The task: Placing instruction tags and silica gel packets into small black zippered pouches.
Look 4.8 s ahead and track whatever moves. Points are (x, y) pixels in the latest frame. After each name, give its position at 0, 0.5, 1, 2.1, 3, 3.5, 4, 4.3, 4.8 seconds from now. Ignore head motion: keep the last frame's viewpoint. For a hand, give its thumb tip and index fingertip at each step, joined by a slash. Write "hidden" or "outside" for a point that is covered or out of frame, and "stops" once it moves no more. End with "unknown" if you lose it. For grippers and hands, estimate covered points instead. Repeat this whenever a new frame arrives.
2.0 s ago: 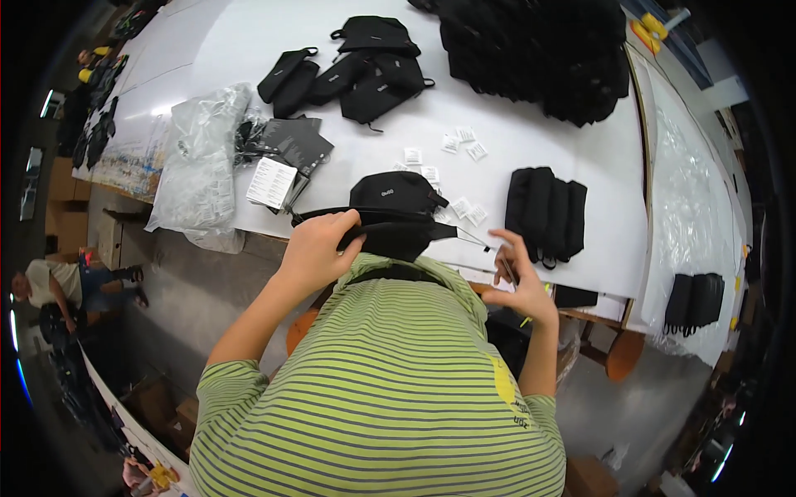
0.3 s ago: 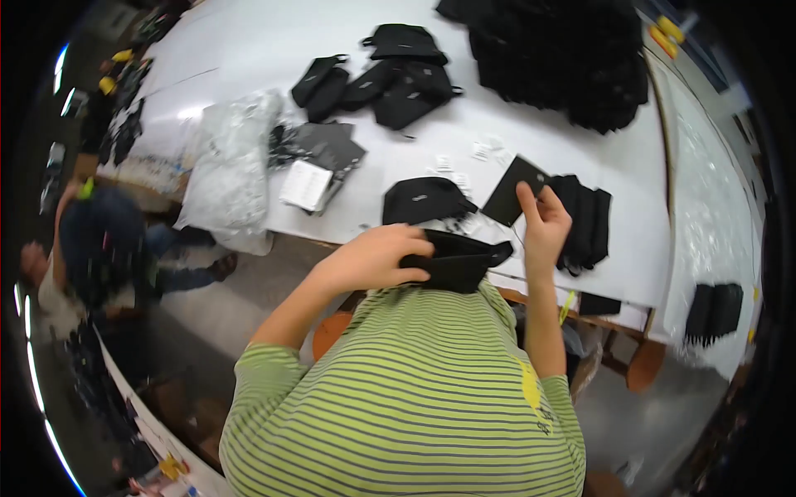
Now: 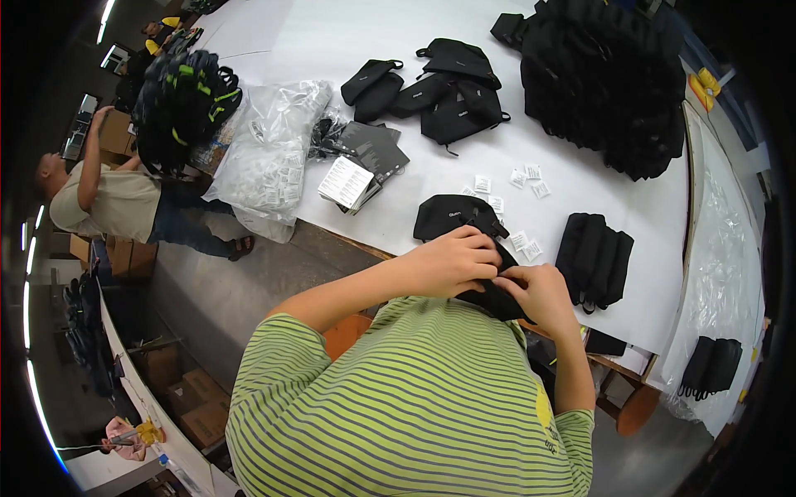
black zippered pouch: (495, 283) (488, 261) (524, 270) (500, 231) (489, 209) (520, 235) (519, 265) (662, 279) (632, 273)
white silica gel packet: (481, 184) (481, 184) (508, 174) hidden hidden hidden hidden hidden hidden
left hand: (480, 290)/(485, 277) (498, 181)/(498, 170) (492, 184)/(478, 179) (508, 208)/(508, 207) (488, 176)/(497, 183) (481, 193)/(478, 171) (491, 238)/(500, 224) (450, 438)/(469, 473) (450, 316)/(466, 323)
right hand: (499, 283)/(507, 277) (509, 301)/(519, 291) (536, 302)/(544, 297) (550, 243)/(533, 241) (518, 272)/(526, 261) (542, 263)/(566, 230) (564, 294)/(568, 274) (645, 300)/(662, 298) (621, 303)/(640, 295)

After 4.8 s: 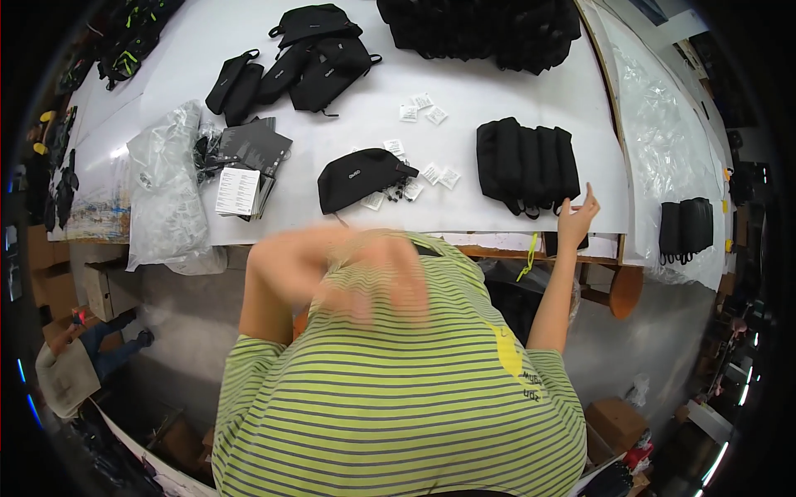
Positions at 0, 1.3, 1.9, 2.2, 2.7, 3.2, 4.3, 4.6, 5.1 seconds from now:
black zippered pouch: (361, 178) (361, 178) (361, 178) (361, 178) (361, 178) (361, 178) (381, 190) (380, 196) (398, 196)
black and white instruction tag: (238, 191) (248, 173) (394, 200) (413, 209) (416, 223) (431, 243) (440, 210) (442, 202) (410, 223)
thin black tag string: hidden hidden (440, 200) (437, 197) (436, 200) (427, 191) (397, 212) stops
left hand: (363, 298)/(382, 299) (238, 177)/(230, 173) (397, 207)/(386, 170) (413, 207)/(416, 192) (411, 213)/(415, 205) (422, 195)/(420, 197) (385, 216)/(379, 208) (390, 219)/(388, 213) (382, 211)/(381, 212)
right hand: (566, 196)/(584, 183) (421, 192)/(426, 185) (444, 190)/(445, 192) (435, 204)/(442, 201) (434, 207)/(439, 202) (435, 199)/(429, 205) (407, 217)/(408, 212) (408, 222)/(409, 216) (416, 218)/(417, 218)

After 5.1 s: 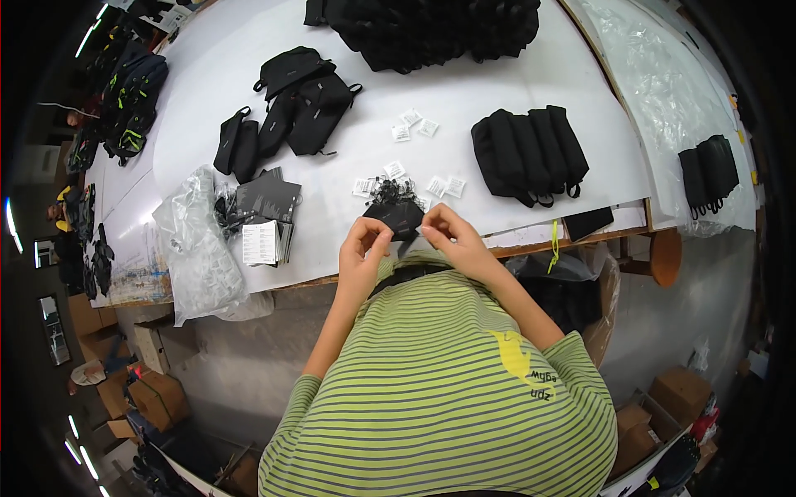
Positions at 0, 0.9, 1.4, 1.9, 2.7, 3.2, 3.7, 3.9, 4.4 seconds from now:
black zippered pouch: (397, 220) (397, 220) (397, 220) (397, 220) (402, 237) (392, 231) (392, 231) (385, 233) (405, 262)
black and white instruction tag: (408, 245) (420, 255) (423, 258) (438, 250) (451, 252) (460, 253) (487, 219) (510, 209) (508, 156)
thin black tag string: (404, 232) (424, 236) (423, 237) hidden hidden hidden (451, 212) (466, 203) (491, 209)
left hand: (389, 236)/(389, 236) (417, 240)/(415, 242) (420, 245)/(416, 249) (417, 263)/(413, 265) (394, 256)/(391, 237) (374, 248)/(372, 240) (369, 241)/(361, 236) (361, 242)/(352, 235) (386, 281)/(379, 268)
right hand: (421, 236)/(423, 235) (433, 230)/(430, 225) (432, 240)/(429, 230) (421, 232)/(419, 223) (427, 239)/(410, 223) (436, 228)/(417, 209) (475, 233)/(457, 200) (502, 225)/(497, 187) (514, 145)/(501, 157)

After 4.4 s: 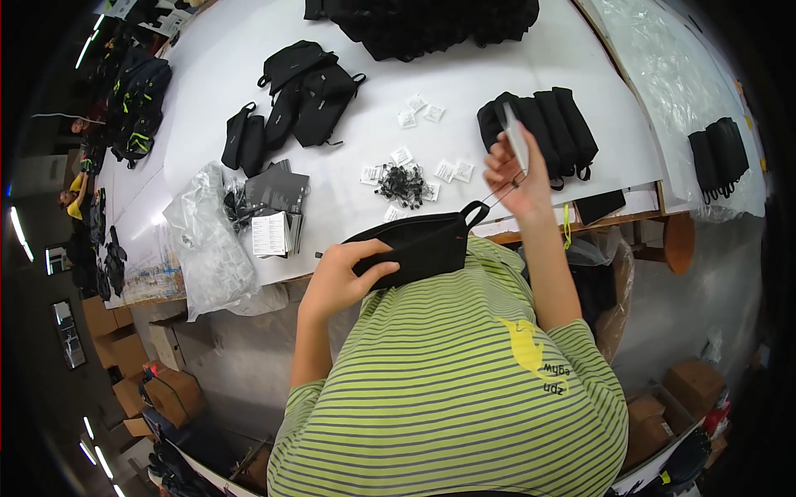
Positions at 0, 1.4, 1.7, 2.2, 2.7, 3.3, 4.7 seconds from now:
black zippered pouch: (413, 247) (438, 230) (445, 217) (446, 198) (418, 175) (399, 172) (388, 172)
white silica gel packet: (369, 175) (369, 175) (374, 173) (353, 157) hidden hidden hidden
left hand: (394, 266)/(387, 254) (413, 202)/(412, 199) (380, 178)/(360, 175) (355, 167)/(347, 163) (369, 167)/(339, 141) (388, 161)/(386, 150) (379, 151)/(394, 150)
right hand: (521, 127)/(508, 139) (463, 247)/(476, 233) (474, 236)/(491, 223) (472, 223)/(485, 211) (453, 208)/(461, 195) (451, 173)/(436, 180) (427, 236)/(433, 227)

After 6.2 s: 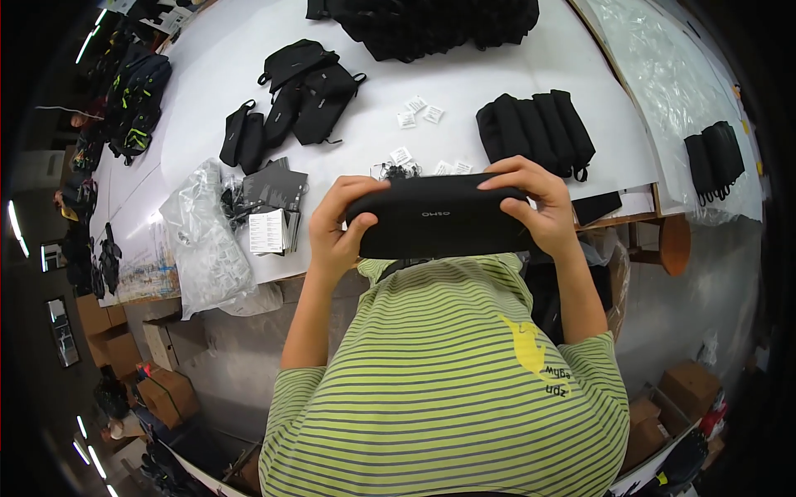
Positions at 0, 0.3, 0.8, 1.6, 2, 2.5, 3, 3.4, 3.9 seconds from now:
black zippered pouch: (438, 216) (448, 243) (610, 121) (591, 134) stops
black and white instruction tag: (266, 231) (266, 231) (264, 227) (252, 223) (248, 225) (259, 210) (361, 187) (402, 189) (411, 215)
thin black tag string: hidden hidden hidden hidden hidden (484, 189) (472, 182) (464, 167) (436, 194)
bunch of black tag strings: (400, 170) (400, 170) (400, 170) (400, 170) (403, 183) (428, 177) stops
left hand: (384, 214)/(382, 186) (388, 224)/(396, 208) (282, 225)/(251, 222) (274, 221)/(231, 215) (269, 220)/(225, 220) (270, 207)/(253, 205) (369, 188)/(346, 175) (408, 200)/(400, 184) (417, 201)/(403, 179)
right hand: (496, 206)/(488, 188) (504, 233)/(497, 219) (610, 145)/(619, 134) (467, 175)/(468, 172) (437, 192)/(443, 192) (504, 202)/(510, 193) (483, 196)/(487, 195) (465, 165)/(466, 170) (426, 197)/(430, 196)

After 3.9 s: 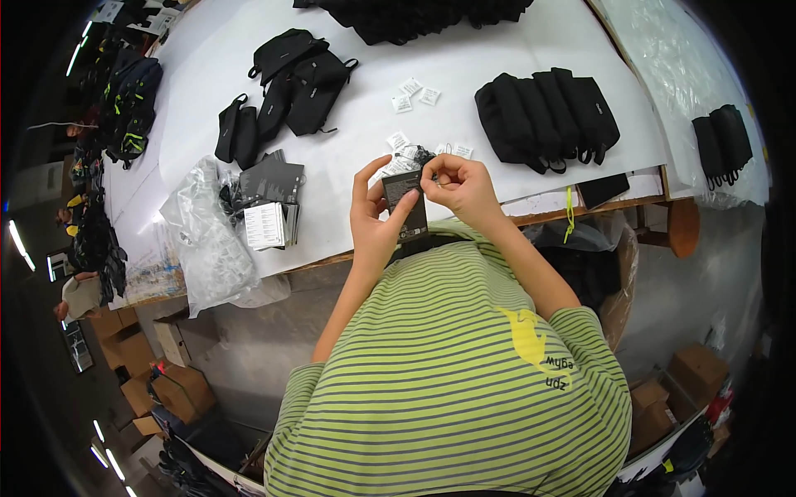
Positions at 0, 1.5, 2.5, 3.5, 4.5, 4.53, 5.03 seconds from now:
black zippered pouch: (317, 94) (317, 94) (365, 133) (385, 163) stops
black and white instruction tag: (405, 207) (415, 213) (452, 131) hidden (423, 203) (424, 202) (426, 194)
thin black tag string: (434, 181) (405, 191) (478, 154) (411, 195) (408, 187) (410, 185) (425, 184)
left hand: (414, 190)/(398, 168) (398, 189)/(397, 189) (336, 129)/(334, 118) (404, 200)/(405, 199) (384, 185)/(389, 183) (386, 186)/(391, 185) (416, 190)/(417, 190)
right hand: (424, 186)/(428, 184) (411, 192)/(410, 190) (482, 147)/(476, 152) (418, 199)/(418, 194) (428, 195)/(426, 188) (427, 195)/(426, 188) (435, 180)/(438, 185)

